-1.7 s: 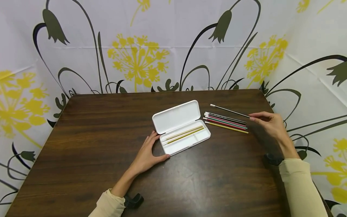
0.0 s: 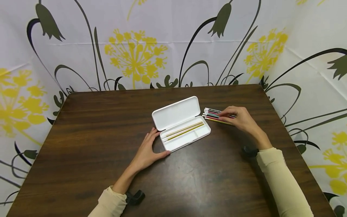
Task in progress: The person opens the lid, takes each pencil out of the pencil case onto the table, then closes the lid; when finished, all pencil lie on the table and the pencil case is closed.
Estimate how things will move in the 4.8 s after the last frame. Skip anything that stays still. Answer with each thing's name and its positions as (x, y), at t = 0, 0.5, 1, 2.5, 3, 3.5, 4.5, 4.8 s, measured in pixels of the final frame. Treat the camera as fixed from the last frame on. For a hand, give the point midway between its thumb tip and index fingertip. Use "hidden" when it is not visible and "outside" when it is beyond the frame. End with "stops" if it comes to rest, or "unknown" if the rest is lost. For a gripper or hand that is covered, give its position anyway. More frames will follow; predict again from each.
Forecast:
yellow pencil: (183, 130) (183, 130) (183, 130) (222, 117) (224, 118) (223, 120) hidden hidden
right hand: (213, 118) (190, 123) (191, 125) (234, 119) (237, 119) (234, 121) (192, 123) (192, 125)

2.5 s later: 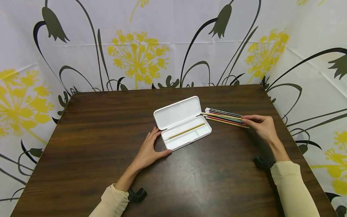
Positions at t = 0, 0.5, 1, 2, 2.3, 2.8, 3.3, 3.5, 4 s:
yellow pencil: (186, 131) (186, 131) (186, 131) (186, 131) (185, 131) (185, 127) (224, 110) (226, 111) (226, 117)
right hand: (235, 118) (237, 119) (235, 121) (193, 123) (193, 124) (198, 122) (238, 115) (241, 116) (237, 121)

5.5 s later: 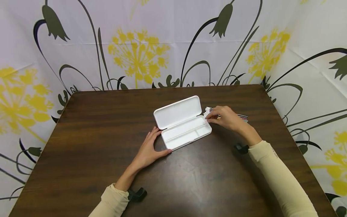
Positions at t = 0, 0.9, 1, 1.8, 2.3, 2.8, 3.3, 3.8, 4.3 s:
yellow pencil: hidden (186, 132) (185, 132) (188, 128) (222, 116) (228, 112) (226, 109) (226, 111) (226, 112)
right hand: (200, 120) (193, 124) (193, 124) (202, 122) (237, 117) (242, 115) (238, 111) (238, 114) (223, 103)

